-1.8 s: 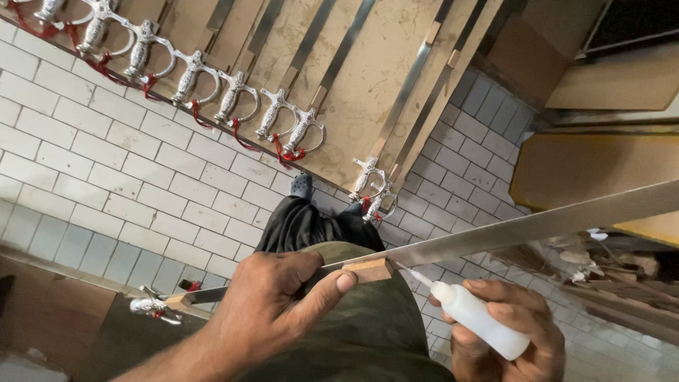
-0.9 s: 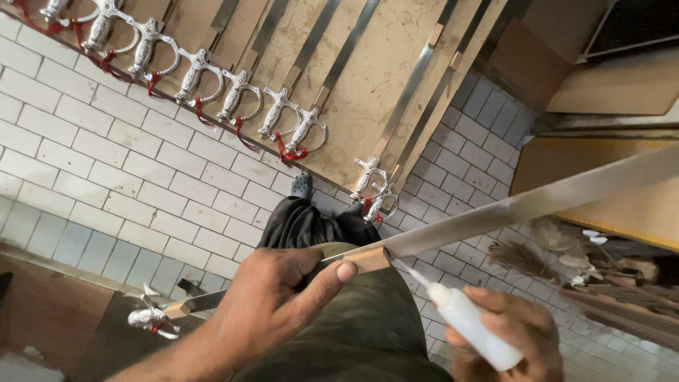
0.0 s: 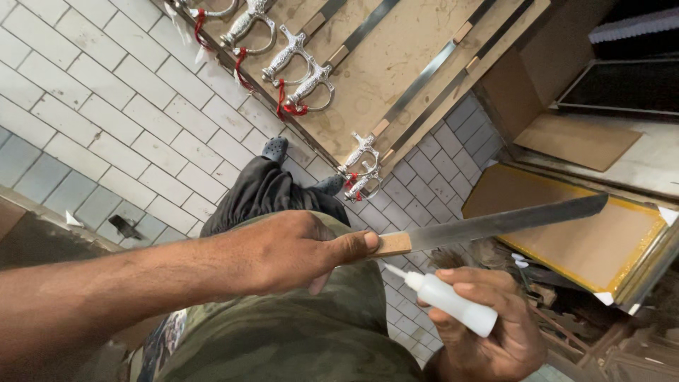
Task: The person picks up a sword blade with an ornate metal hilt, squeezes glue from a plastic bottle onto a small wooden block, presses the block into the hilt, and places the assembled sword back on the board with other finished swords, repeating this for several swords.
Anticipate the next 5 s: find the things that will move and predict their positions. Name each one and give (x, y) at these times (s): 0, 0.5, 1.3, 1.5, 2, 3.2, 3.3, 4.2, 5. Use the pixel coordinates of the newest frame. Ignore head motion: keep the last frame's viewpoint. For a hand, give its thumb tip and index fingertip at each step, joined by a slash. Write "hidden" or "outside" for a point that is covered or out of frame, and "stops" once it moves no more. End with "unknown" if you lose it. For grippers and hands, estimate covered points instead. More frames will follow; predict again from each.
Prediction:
white plastic glue bottle: (452, 302) (473, 298) (433, 311) (410, 290) (434, 287) outside outside outside (501, 344)
sword with ornate silver hilt: (313, 258) (317, 256) (341, 243) (343, 236) (342, 219) (543, 255) (537, 256) (517, 258) (546, 178)
left hand: (376, 238)/(301, 296) (371, 237)/(300, 292) (359, 240)/(361, 256) (365, 232)/(368, 242) (367, 218)/(370, 222) (442, 372)/(449, 340) (435, 363)/(446, 342) (418, 362)/(428, 358) (353, 282)/(379, 275)
right hand: (437, 305)/(460, 286) (450, 293)/(481, 279) (419, 307)/(460, 313) (397, 291)/(428, 295) (404, 287)/(448, 271) outside/(567, 365) outside/(562, 376) outside/(518, 366) (505, 373)/(510, 325)

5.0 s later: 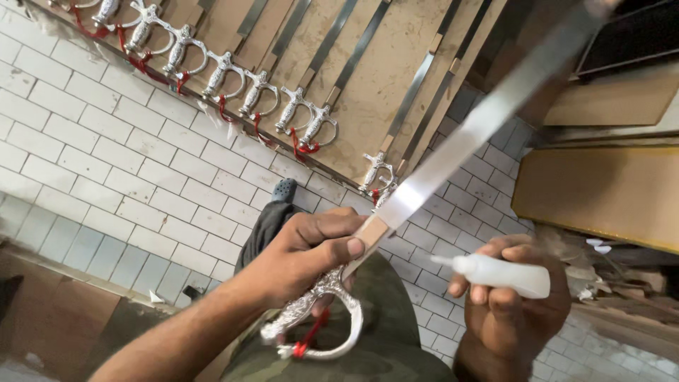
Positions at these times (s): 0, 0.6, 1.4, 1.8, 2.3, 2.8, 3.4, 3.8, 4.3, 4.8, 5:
white plastic glue bottle: (501, 274) (383, 265) (438, 286) (406, 270) (392, 267) (470, 268) (362, 299) (358, 291) (452, 277) (522, 311) (539, 311)
sword with ornate silver hilt: (483, 122) (462, 188) (439, 198) (463, 221) (466, 231) (459, 191) (390, 105) (391, 105) (370, 77) (393, 71) (386, 77)
left hand: (355, 246)/(381, 242) (300, 232)/(324, 253) (251, 288)/(285, 268) (265, 310)/(297, 284) (263, 315)/(307, 290) (286, 272)/(315, 247) (316, 254)/(340, 175) (318, 253)/(343, 175) (343, 167)/(346, 141) (389, 137)/(382, 108) (377, 143)/(372, 115)
right hand: (508, 295)/(507, 257) (369, 275)/(392, 251) (442, 304)/(471, 249) (396, 291)/(445, 223) (378, 283)/(424, 210) (453, 293)/(519, 244) (343, 306)/(382, 294) (342, 310)/(373, 287) (440, 283)/(481, 275) (516, 313)/(539, 312) (534, 314)/(554, 313)

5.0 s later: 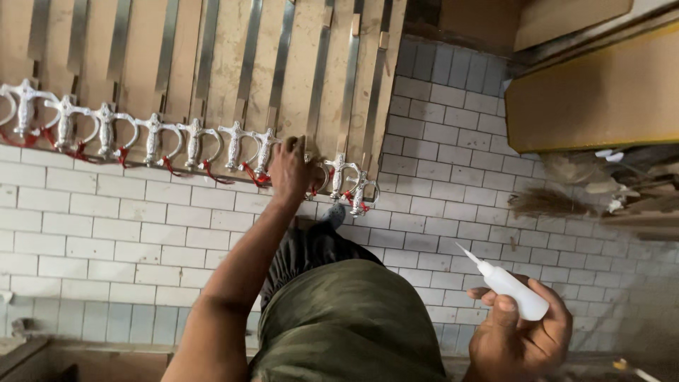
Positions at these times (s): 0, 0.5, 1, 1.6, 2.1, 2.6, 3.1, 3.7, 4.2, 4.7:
white plastic glue bottle: (512, 291) (510, 260) (468, 245) (350, 208) (299, 213) (219, 241) (214, 266) (203, 274) (250, 217) (192, 225)
sword with ornate silver hilt: (282, 58) (282, 58) (288, 43) (306, 54) (269, 46) (293, 89) (308, 105) (309, 105) (283, 50) (322, 89)
left hand: (322, 154)/(307, 129) (279, 146)/(261, 130) (271, 131)/(268, 116) (182, 235)/(210, 191) (87, 251)/(122, 223) (54, 250)/(94, 246) (88, 260)/(114, 245) (92, 262)/(119, 251) (85, 220)/(136, 201) (85, 197)/(128, 219)
right hand: (506, 297)/(529, 288) (516, 270)/(517, 256) (476, 258)/(479, 235) (348, 232)/(363, 198) (291, 241)/(311, 205) (209, 271)/(242, 216) (220, 296)/(211, 221) (219, 299)/(196, 228) (239, 246)/(283, 184) (177, 252)/(224, 179)

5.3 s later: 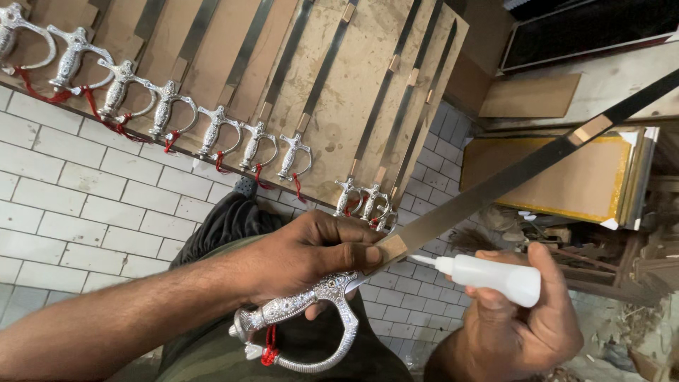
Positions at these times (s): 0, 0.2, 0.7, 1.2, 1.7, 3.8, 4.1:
white plastic glue bottle: (490, 278) (506, 279) (497, 271) (498, 263) (543, 306) (375, 152) (495, 203)
sword with ornate silver hilt: (493, 189) (498, 188) (524, 200) (518, 202) (509, 147) hidden (339, 160)
left hand: (375, 252)/(377, 276) (380, 265)/(382, 276) (381, 324)/(400, 296) (380, 325)/(404, 299) (397, 297)/(413, 229) unknown
right hand: (490, 291)/(530, 253) (508, 295)/(548, 251) (516, 296)/(528, 234) (503, 278)/(530, 231) (550, 313)/(598, 289) (380, 163)/(379, 138) (515, 231)/(503, 183)

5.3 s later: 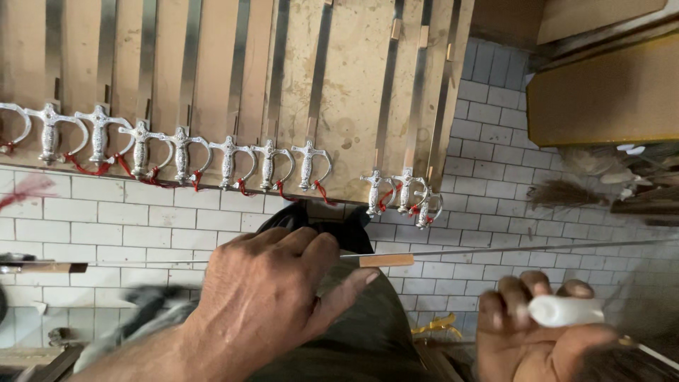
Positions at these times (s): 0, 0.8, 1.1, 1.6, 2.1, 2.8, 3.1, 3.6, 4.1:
white plastic glue bottle: (565, 311) (473, 318) (478, 326) (517, 345) (475, 335) (482, 344) (460, 344) (467, 348) (469, 318)
sword with ornate silver hilt: (292, 259) (294, 275) (296, 277) (301, 281) (296, 281) (297, 289) (290, 291) (286, 287) (297, 313)
left hand: (367, 280)/(314, 272) (362, 299)/(324, 281) (365, 301)/(317, 288) (361, 306)/(315, 291) (365, 308)/(325, 289) (331, 299)/(283, 312) (320, 302)/(269, 316) (313, 294)/(265, 311) (313, 275)/(292, 328)
right hand: (605, 343)/(565, 319) (473, 342)/(496, 303) (475, 338)/(500, 303) (514, 362)/(524, 319) (467, 355)/(493, 322) (513, 327)/(484, 297) (467, 376)/(492, 340) (503, 344)/(474, 317) (471, 346)/(499, 293)

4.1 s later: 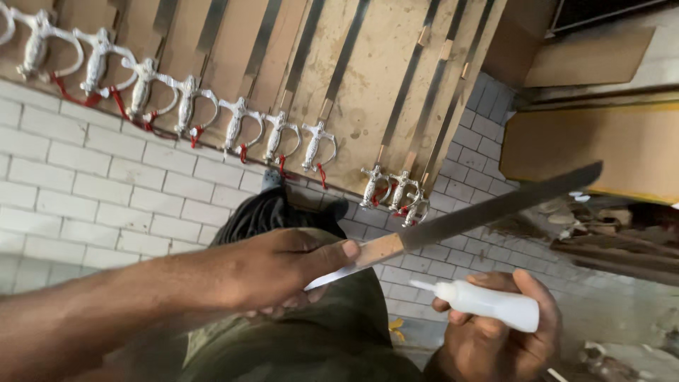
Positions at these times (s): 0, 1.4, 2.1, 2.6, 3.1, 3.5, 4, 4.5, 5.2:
white plastic glue bottle: (489, 303) (421, 325) (386, 300) (473, 300) (500, 350) (520, 340) (563, 305) (546, 266) (385, 223)
sword with ornate silver hilt: (311, 282) (314, 278) (311, 272) (277, 142) (376, 85) stops
sword with ornate silver hilt: (345, 53) (345, 53) (345, 53) (345, 53) (345, 53) (345, 53) (348, 45) (342, 150) (219, 242)
left hand: (356, 242)/(318, 292) (349, 257)/(347, 269) (345, 247)/(352, 238) (336, 80)/(342, 87) (432, 36)/(428, 32) (404, 32)/(397, 9) (376, 61)/(370, 50) (332, 167)/(327, 189) (261, 254)/(255, 247)
right hand: (492, 327)/(518, 285) (407, 321)/(445, 322) (378, 311)/(383, 308) (448, 305)/(499, 295) (514, 338)/(491, 323) (533, 337)/(506, 324) (576, 312)/(569, 298) (560, 291)/(544, 250) (398, 253)/(382, 203)

